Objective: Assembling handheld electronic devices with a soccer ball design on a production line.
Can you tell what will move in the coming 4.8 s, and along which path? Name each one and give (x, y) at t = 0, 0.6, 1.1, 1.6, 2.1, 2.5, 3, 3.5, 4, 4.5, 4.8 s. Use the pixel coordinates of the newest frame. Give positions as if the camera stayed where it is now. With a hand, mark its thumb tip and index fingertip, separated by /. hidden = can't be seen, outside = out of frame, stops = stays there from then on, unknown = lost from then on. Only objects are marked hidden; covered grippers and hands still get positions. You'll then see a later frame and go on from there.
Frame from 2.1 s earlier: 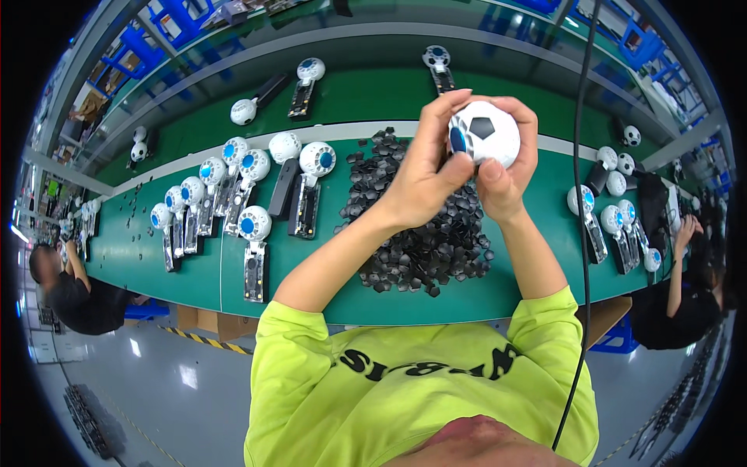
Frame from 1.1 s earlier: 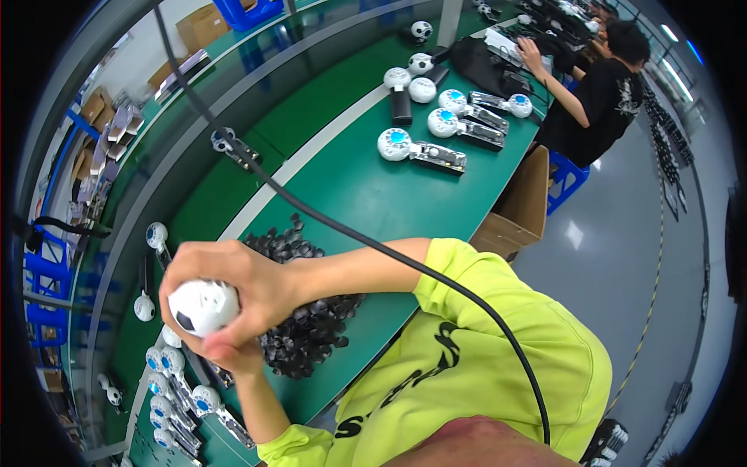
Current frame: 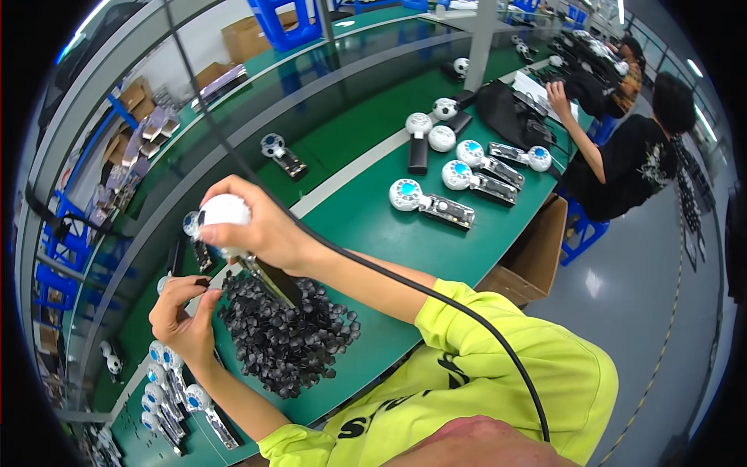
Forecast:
handheld fan with black-and-white soccer ball head: (231, 231) (224, 267) (231, 257) (230, 257) (231, 266) (230, 270) (215, 300) (170, 462) (291, 146) (261, 173) (261, 173)
handheld fan with plain white ball head: (196, 237) (196, 237) (196, 237) (196, 237) (196, 237) (196, 237) (196, 237) (196, 237) (196, 237) (300, 145) (345, 178)
small black pentagon patch: (203, 281) (244, 270) (243, 276) (229, 269) hidden hidden hidden hidden hidden hidden hidden
left hand: (213, 289)/(205, 289) (243, 279)/(239, 278) (244, 284)/(241, 286) (235, 273)/(234, 276) (246, 280)/(230, 286) (249, 288)/(224, 285) (259, 299)/(197, 261) (250, 302)/(186, 289) (226, 327)/(215, 317) (247, 332)/(241, 327) (267, 332)/(262, 328)
right hand: (205, 245)/(203, 214) (218, 215)/(207, 225) (206, 234)/(208, 216) (212, 220)/(215, 206) (202, 248)/(204, 229) (198, 263)/(201, 237) (244, 343)/(183, 274) (251, 356)/(183, 276) (331, 134)/(341, 121) (290, 171)/(304, 160) (352, 202)/(345, 183)

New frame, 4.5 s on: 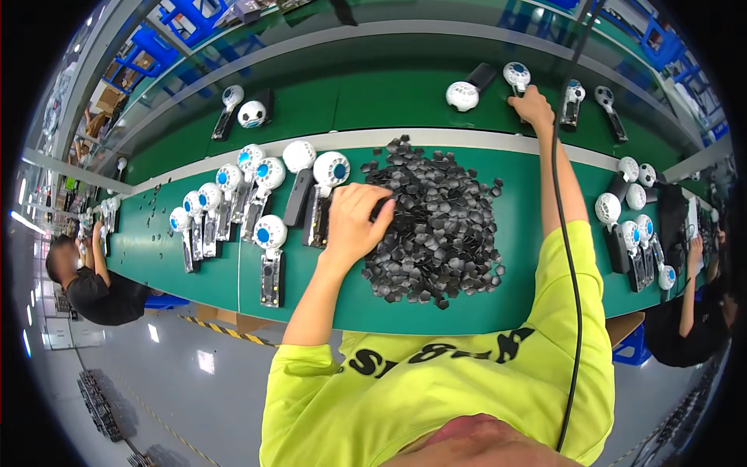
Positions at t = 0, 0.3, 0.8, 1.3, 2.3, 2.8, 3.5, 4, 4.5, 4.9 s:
handheld fan with plain white ball head: (519, 84) (505, 160) (431, 293) (525, 239) (438, 286) (522, 183) (501, 190) (474, 182) (473, 186) (488, 197)
small black pentagon patch: hidden hidden hidden hidden hidden hidden hidden (439, 220) (438, 227) (435, 244)
left hand: (391, 205)/(390, 196) (407, 218)/(406, 210) (403, 206)/(394, 205) (398, 202)/(399, 192) (410, 209)/(411, 207) (410, 225)/(408, 225) (413, 217)/(413, 213) (429, 221)/(433, 215) (432, 230)/(436, 227) (427, 245)/(428, 247)
right hand: (511, 99)/(526, 102) (551, 177)/(554, 156) (532, 172)/(553, 143) (548, 179)/(560, 160) (535, 156)/(549, 129) (490, 177)/(481, 154) (467, 183)/(467, 155) (465, 176)/(461, 154) (491, 191)/(468, 165) (474, 207)/(495, 167)

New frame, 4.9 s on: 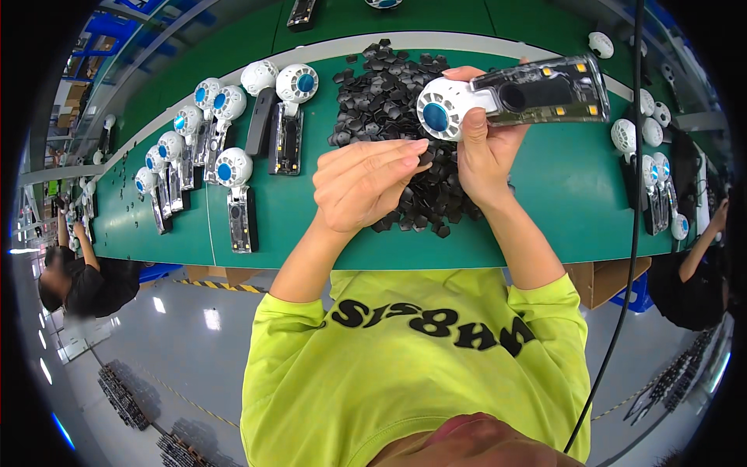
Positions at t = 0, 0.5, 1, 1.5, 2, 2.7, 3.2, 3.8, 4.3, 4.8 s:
handheld fan with plain white ball head: (490, 100) (450, 101) (457, 158) (451, 161) (448, 168) (450, 170) (408, 182) (404, 191) (355, 175) (334, 97)
small black pentagon patch: (425, 158) (408, 137) (430, 170) hidden hidden hidden hidden hidden hidden hidden
left hand: (415, 159)/(416, 160) (406, 142)/(406, 140) (434, 170)/(422, 167) (427, 174)/(404, 164) (431, 176)/(411, 118) (426, 175)/(403, 100) (396, 178)/(379, 110) (391, 194)/(375, 124) (356, 136)/(347, 112) (333, 123)/(356, 81)
right hand: (474, 108)/(497, 61) (447, 117)/(473, 66) (426, 191)/(514, 148) (420, 202)/(501, 161) (416, 214)/(488, 167) (407, 204)/(470, 168) (377, 191)/(414, 151) (372, 199)/(419, 168) (372, 186)/(394, 160) unknown

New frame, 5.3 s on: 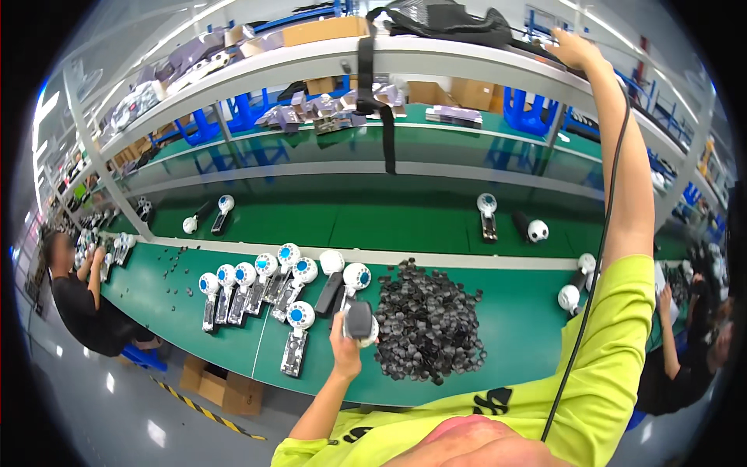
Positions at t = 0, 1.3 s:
handheld fan with plain white ball head: (360, 323) (392, 301)
black cable with small box: (608, 216) (652, 227)
left hand: (349, 332)/(356, 310) (385, 314)/(393, 288)

